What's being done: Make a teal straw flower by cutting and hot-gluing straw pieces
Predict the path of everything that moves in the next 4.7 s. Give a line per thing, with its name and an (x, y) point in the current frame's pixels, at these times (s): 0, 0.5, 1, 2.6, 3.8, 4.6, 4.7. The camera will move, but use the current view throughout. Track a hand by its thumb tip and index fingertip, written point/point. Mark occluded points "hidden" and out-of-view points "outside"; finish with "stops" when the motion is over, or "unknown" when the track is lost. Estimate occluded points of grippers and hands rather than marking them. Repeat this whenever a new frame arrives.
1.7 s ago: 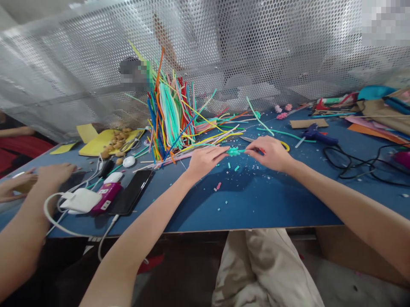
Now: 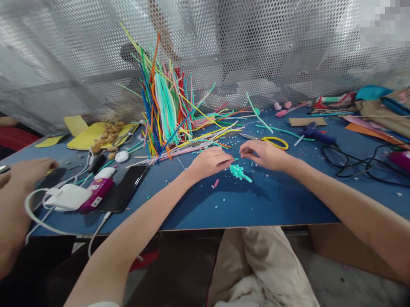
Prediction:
teal straw flower: (238, 171) (226, 159) (225, 159) (224, 172) (224, 171) (220, 163) (219, 164)
dark blue hot glue gun: (314, 133) (313, 131) (346, 95) (262, 144) (292, 116) (265, 142) (265, 143)
short teal straw piece: (235, 159) (226, 147) (224, 146) (225, 148) (226, 149) (225, 146) (224, 146)
left hand: (233, 163)/(232, 162) (220, 150)/(223, 150) (219, 151)/(219, 150) (221, 154)/(220, 153) (222, 154)/(222, 154) (218, 149)/(219, 150) (218, 149)/(219, 150)
right hand: (244, 157)/(241, 156) (313, 131)/(330, 123) (330, 101)/(333, 103) (261, 145)/(259, 160) (282, 120)/(282, 127) (259, 147)/(262, 158) (258, 148)/(262, 158)

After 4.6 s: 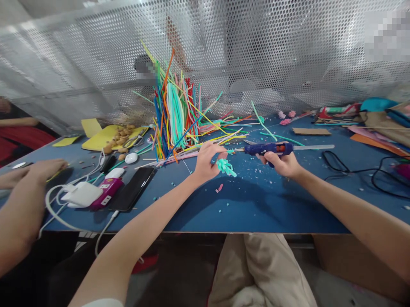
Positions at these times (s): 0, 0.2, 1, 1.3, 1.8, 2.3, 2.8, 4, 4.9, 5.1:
teal straw flower: (225, 167) (225, 169) (225, 170) (229, 173) (234, 181) (235, 183) (235, 185) (233, 180) (235, 170) (237, 156)
dark blue hot glue gun: (269, 149) (269, 150) (274, 139) (298, 125) (306, 139) stops
short teal straw piece: (231, 152) (230, 151) (232, 153) (236, 158) (243, 170) (244, 169) (244, 171) (240, 170) (250, 156) (261, 145)
left hand: (225, 154)/(225, 155) (224, 154)/(225, 155) (226, 155)/(227, 157) (230, 158)/(230, 160) (236, 169)/(239, 167) (238, 170)/(239, 169) (239, 172)/(239, 170) (239, 171)/(234, 166) (233, 163)/(236, 156) (235, 164)/(236, 151)
right hand: (263, 153)/(266, 164) (262, 154)/(267, 164) (266, 143)/(273, 147) (295, 134)/(303, 124) (255, 151)/(253, 152) (247, 168)/(246, 167) (248, 171)/(246, 168) (246, 172)/(242, 171) (251, 155)/(248, 154) (260, 142)/(259, 142)

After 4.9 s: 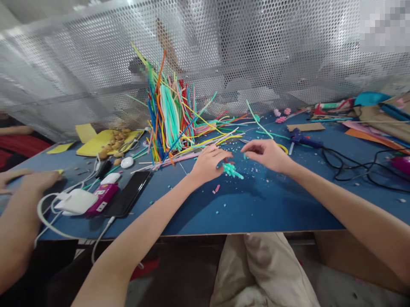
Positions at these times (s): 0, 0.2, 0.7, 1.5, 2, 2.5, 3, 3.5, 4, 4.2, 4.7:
teal straw flower: (231, 171) (232, 157) (232, 155) (235, 156) (235, 156) (236, 155) (236, 156) (236, 155) (236, 156) (236, 155) (233, 154)
short teal straw piece: (245, 156) (256, 144) (246, 149) (240, 156) hidden hidden hidden hidden hidden hidden hidden
right hand: (246, 155)/(243, 154) (254, 142)/(254, 141) (253, 148)/(250, 148) (246, 157)/(242, 158) (245, 156)/(242, 157) (246, 156)/(245, 158) (246, 156)/(247, 159) (246, 155)/(247, 158) (246, 156)/(247, 158) (246, 157)/(245, 155) (246, 153)/(245, 155)

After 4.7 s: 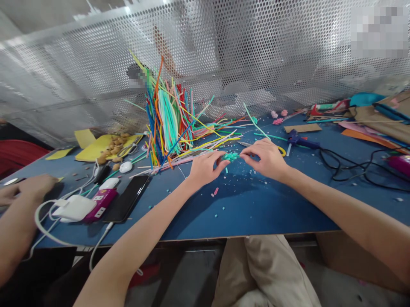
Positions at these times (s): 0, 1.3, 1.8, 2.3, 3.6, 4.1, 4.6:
teal straw flower: (231, 157) (225, 148) (226, 148) (228, 152) (213, 138) (215, 139) (217, 140)
red and yellow scissors: (277, 150) (264, 140) (250, 154) (252, 160) (242, 160) stops
left hand: (229, 162)/(225, 155) (219, 154)/(219, 148) (218, 155)/(218, 150) (219, 158)/(221, 154) (204, 147)/(206, 147) (206, 147)/(207, 147) (208, 149)/(208, 148)
right hand: (243, 156)/(243, 157) (259, 147)/(272, 150) (249, 166)/(251, 161) (248, 173)/(252, 164) (235, 170)/(245, 168) (238, 165)/(242, 169) (237, 166)/(242, 171)

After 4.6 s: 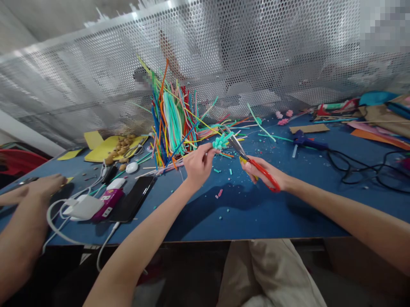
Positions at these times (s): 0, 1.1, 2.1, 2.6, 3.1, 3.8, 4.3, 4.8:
teal straw flower: (222, 142) (214, 133) (218, 136) stops
left hand: (212, 150)/(213, 149) (205, 145)/(207, 146) (210, 146)/(212, 147) stops
right hand: (243, 167)/(247, 173) (245, 166)/(258, 160) (239, 169)/(256, 167) stops

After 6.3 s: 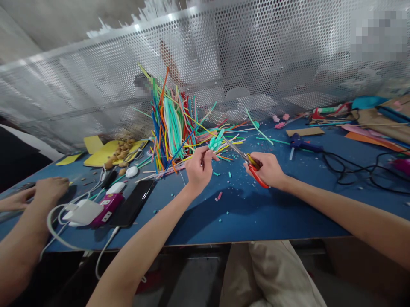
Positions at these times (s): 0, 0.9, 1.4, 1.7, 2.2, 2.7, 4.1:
teal straw flower: (217, 142) (223, 147) (240, 163) (240, 162) (239, 162) (238, 158) (232, 152)
red and yellow scissors: (250, 162) (264, 141) (272, 149) stops
left hand: (210, 152)/(211, 153) (213, 155)/(215, 153) (228, 165)/(231, 162) (229, 165)/(231, 162) (229, 166)/(233, 163) (227, 163)/(229, 160) (223, 159)/(223, 154)
right hand: (248, 168)/(259, 168) (262, 148)/(268, 147) (257, 151)/(254, 151) (251, 167)/(248, 160) (250, 165)/(248, 165) (254, 156)/(253, 155) unknown

